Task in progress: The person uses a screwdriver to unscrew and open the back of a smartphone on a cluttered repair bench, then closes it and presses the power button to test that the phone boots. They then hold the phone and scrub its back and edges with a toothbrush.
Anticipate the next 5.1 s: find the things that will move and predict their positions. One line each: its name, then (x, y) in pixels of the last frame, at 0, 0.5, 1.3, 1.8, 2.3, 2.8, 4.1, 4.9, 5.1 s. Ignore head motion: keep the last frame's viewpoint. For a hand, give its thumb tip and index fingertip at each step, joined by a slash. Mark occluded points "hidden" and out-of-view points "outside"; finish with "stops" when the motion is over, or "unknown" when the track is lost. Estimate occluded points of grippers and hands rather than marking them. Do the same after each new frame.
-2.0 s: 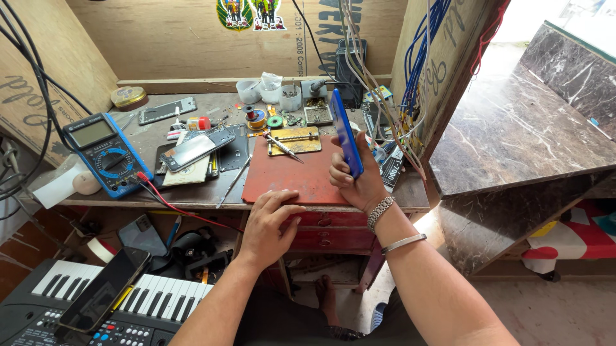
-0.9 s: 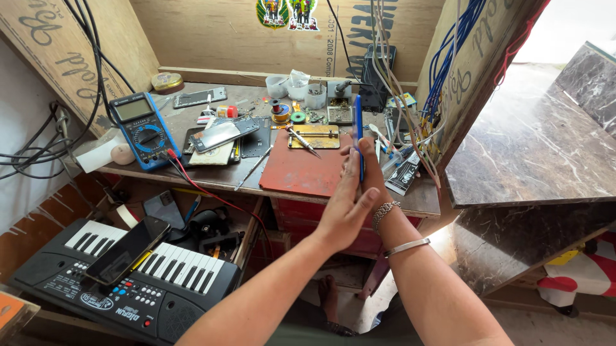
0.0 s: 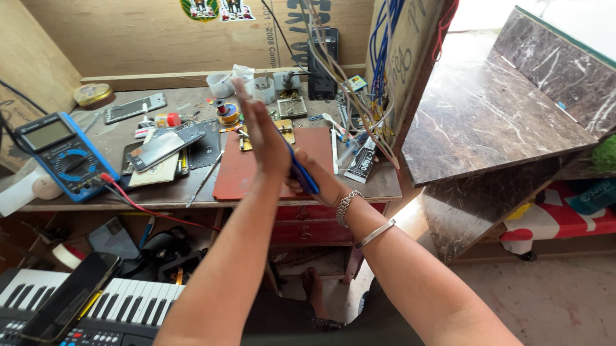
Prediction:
blue smartphone: (299, 169) (293, 147) (309, 127) (305, 147) (277, 153) (283, 167) (269, 182) (277, 181) (278, 181)
white and pink toothbrush: (341, 131) (341, 131) (341, 131) (341, 131) (341, 131) (341, 131) (341, 131) (348, 128) (344, 113)
left hand: (254, 99)/(235, 71) (257, 110)/(262, 91) (355, 148)/(313, 106) (271, 104)/(268, 101) (264, 154)/(247, 141) (268, 174)/(269, 161) (251, 192)/(259, 174) (260, 190)/(267, 175) (261, 191)/(268, 174)
right hand: (299, 145)/(279, 162) (303, 147)/(283, 132) (336, 130)/(305, 120) (322, 127)/(282, 147) (331, 132)/(288, 142) (299, 170)/(295, 155) (307, 150)/(301, 149) (343, 128)/(350, 128) (334, 111)/(341, 111)

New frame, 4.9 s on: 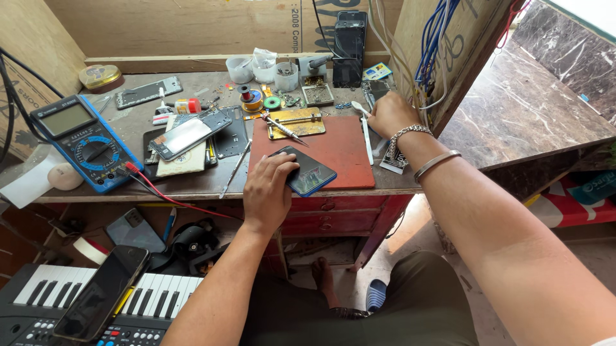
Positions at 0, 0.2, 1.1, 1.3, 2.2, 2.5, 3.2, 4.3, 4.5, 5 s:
white and pink toothbrush: (371, 117) (368, 101) (353, 197) (350, 195) (353, 192) (346, 192) (353, 203) (349, 192) (345, 193) (344, 192)
right hand: (364, 117)/(370, 117) (357, 99)/(363, 99) (357, 197)/(354, 187) (348, 206)/(347, 189) (351, 204)/(341, 183) (349, 203)/(341, 186) (361, 197)/(355, 185) (355, 194)/(346, 177) (354, 197)/(342, 179) (351, 195)/(342, 179)

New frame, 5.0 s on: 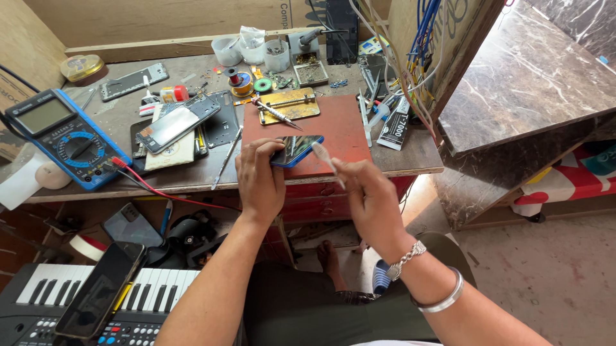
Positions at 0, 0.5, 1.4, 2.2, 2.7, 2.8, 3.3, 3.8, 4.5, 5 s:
white and pink toothbrush: (339, 177) (351, 167) (349, 169) (347, 176) (350, 169) (347, 177) (350, 177) (350, 169) (350, 170) (358, 174)
right hand: (348, 178)/(337, 163) (356, 169)/(352, 159) (353, 167)/(349, 158) (349, 176)/(348, 169) (355, 173)/(352, 167) (355, 173)/(351, 166) (356, 173)/(350, 167) (357, 171)/(352, 165) (357, 172)/(348, 161) (350, 179)/(353, 162)

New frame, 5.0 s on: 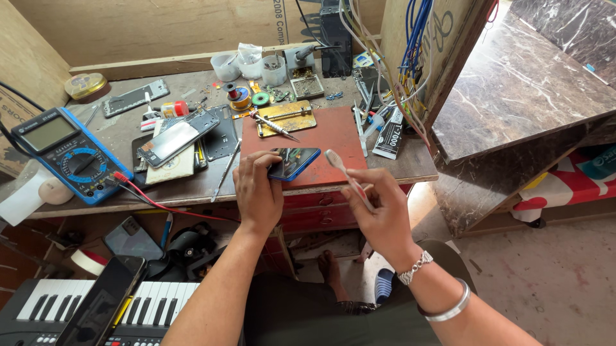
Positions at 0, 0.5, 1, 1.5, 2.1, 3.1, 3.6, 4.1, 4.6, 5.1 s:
white and pink toothbrush: (354, 185) (348, 186) (346, 184) (341, 191) (353, 188) (342, 187) (345, 187) (343, 183) (348, 179) (351, 174)
right hand: (347, 189)/(349, 172) (343, 192)/(340, 171) (340, 193)/(338, 175) (337, 194)/(336, 179) (352, 184)/(345, 170) (332, 191)/(332, 178) (345, 184)/(340, 170) (336, 186)/(336, 172) (340, 185)/(339, 173) (344, 179)/(342, 165)

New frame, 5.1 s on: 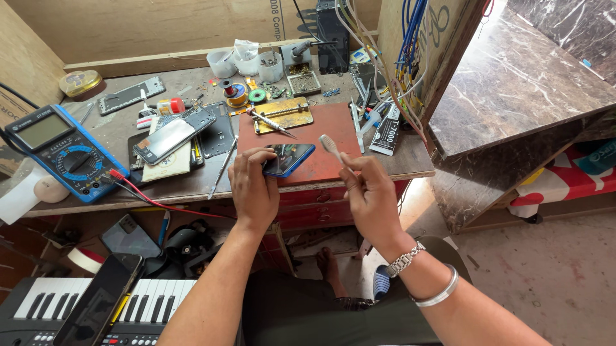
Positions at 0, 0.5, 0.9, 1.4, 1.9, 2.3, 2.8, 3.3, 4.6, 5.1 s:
white and pink toothbrush: (348, 171) (342, 178) (341, 181) (341, 178) (339, 200) (339, 182) (341, 176) (337, 179) (329, 181) (337, 189)
right hand: (342, 176)/(339, 162) (343, 182)/(337, 165) (340, 183)/(336, 168) (337, 184)/(334, 170) (342, 178)/(332, 169) (335, 183)/(331, 167) (339, 177)/(336, 165) (335, 180)/(329, 166) (327, 181)/(323, 171) (338, 188)/(332, 179)

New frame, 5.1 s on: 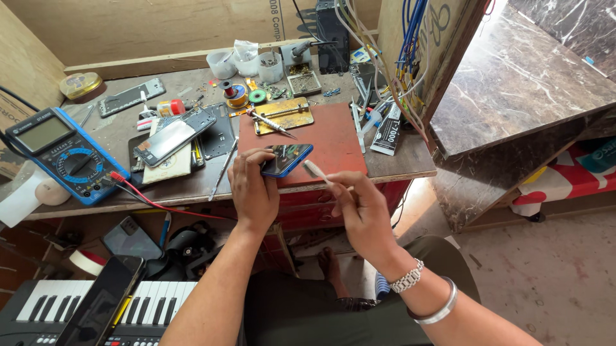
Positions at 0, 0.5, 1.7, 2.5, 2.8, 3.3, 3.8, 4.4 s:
white and pink toothbrush: (338, 189) (341, 189) (336, 185) (341, 208) (338, 191) (331, 188) (329, 191) (326, 196)
right hand: (339, 189)/(333, 179) (336, 191)/(334, 176) (335, 188)/(327, 173) (339, 188)/(322, 180) (334, 191)/(330, 176) (334, 190)/(326, 176) (328, 192)/(320, 180) (322, 195)/(318, 184)

